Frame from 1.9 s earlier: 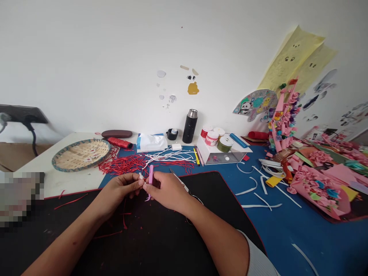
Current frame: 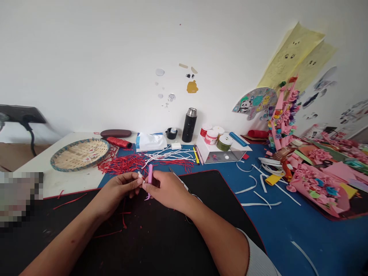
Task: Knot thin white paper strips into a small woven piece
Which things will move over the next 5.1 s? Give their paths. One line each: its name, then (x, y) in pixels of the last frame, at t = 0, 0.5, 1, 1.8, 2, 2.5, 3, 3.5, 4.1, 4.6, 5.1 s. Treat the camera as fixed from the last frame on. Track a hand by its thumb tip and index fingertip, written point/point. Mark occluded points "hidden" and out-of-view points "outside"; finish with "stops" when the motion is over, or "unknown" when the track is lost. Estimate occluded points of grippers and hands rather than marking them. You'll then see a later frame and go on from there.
pink tweezers: (149, 179) (155, 173) (156, 172) (158, 170) (158, 170) (158, 169) (155, 175) (154, 175) (151, 178) (151, 180) (150, 182)
left hand: (146, 181)/(143, 183) (142, 179)/(141, 176) (140, 176)/(138, 175) (139, 175)/(136, 176) (140, 176)/(137, 177) (140, 175)/(139, 178) (144, 176)/(141, 181) (145, 177)/(143, 183) (145, 179)/(143, 186) stops
right hand: (143, 186)/(147, 186) (146, 177)/(147, 176) (145, 180)/(146, 180) (147, 175)/(147, 176) (147, 175)/(147, 177) (146, 174)/(147, 177) (150, 179)/(147, 181) (148, 181)/(147, 182) (147, 182)/(146, 183) (147, 182)/(145, 185) (147, 182)/(143, 186)

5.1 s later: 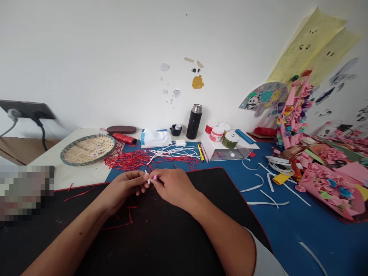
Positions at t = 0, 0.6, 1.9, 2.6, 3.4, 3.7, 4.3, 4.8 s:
pink tweezers: (155, 178) (164, 182) (150, 192) stops
small white and red knotted piece: (148, 178) (143, 170) (151, 176) (149, 179) (149, 178) (147, 171) (148, 176) (149, 178)
left hand: (152, 176)/(149, 183) (147, 170)/(145, 173) (155, 178)/(152, 177) (155, 180)/(153, 179) (156, 178)/(154, 178) (147, 169)/(145, 171) (149, 172)/(148, 176) (153, 177)/(151, 177)
right hand: (152, 178)/(148, 182) (165, 179)/(155, 172) (155, 173)/(155, 177) (156, 177)/(157, 179) (155, 175)/(155, 179) (157, 172)/(155, 173) (152, 175)/(152, 176) (152, 178)/(151, 179)

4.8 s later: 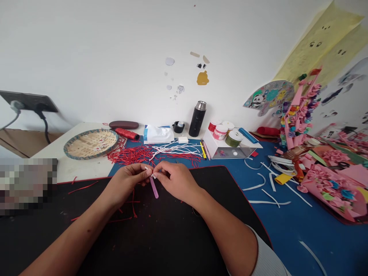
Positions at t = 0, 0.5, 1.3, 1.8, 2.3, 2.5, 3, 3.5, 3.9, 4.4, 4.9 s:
left hand: (156, 173)/(154, 173) (155, 170)/(153, 171) (158, 170)/(154, 172) (156, 168)/(152, 170) (158, 170)/(154, 171) (158, 171)/(155, 171) (158, 174)/(157, 173) (157, 173)/(156, 163) (156, 174)/(156, 165) (155, 170)/(150, 166) (156, 176)/(153, 169)

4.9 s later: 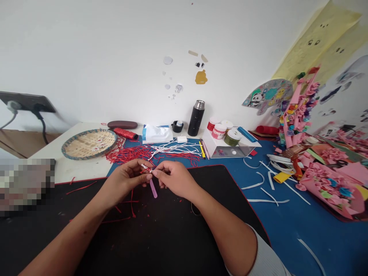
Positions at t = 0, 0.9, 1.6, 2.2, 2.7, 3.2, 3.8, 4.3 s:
left hand: (154, 175)/(151, 169) (155, 173)/(151, 172) (155, 175)/(153, 174) (155, 179)/(152, 175) (154, 175)/(152, 172) (150, 169)/(149, 168) stops

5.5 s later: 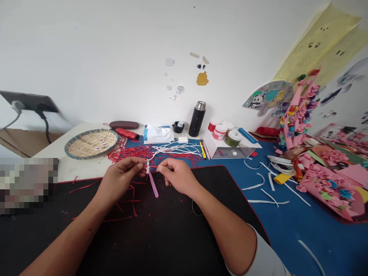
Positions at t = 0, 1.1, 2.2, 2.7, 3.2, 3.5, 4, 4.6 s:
left hand: (148, 163)/(147, 162) (153, 167)/(152, 164) (150, 169)/(153, 165) (153, 172)/(154, 166) (150, 167)/(147, 167) (151, 167)/(147, 168) (153, 169)/(151, 169) (154, 170)/(152, 174)

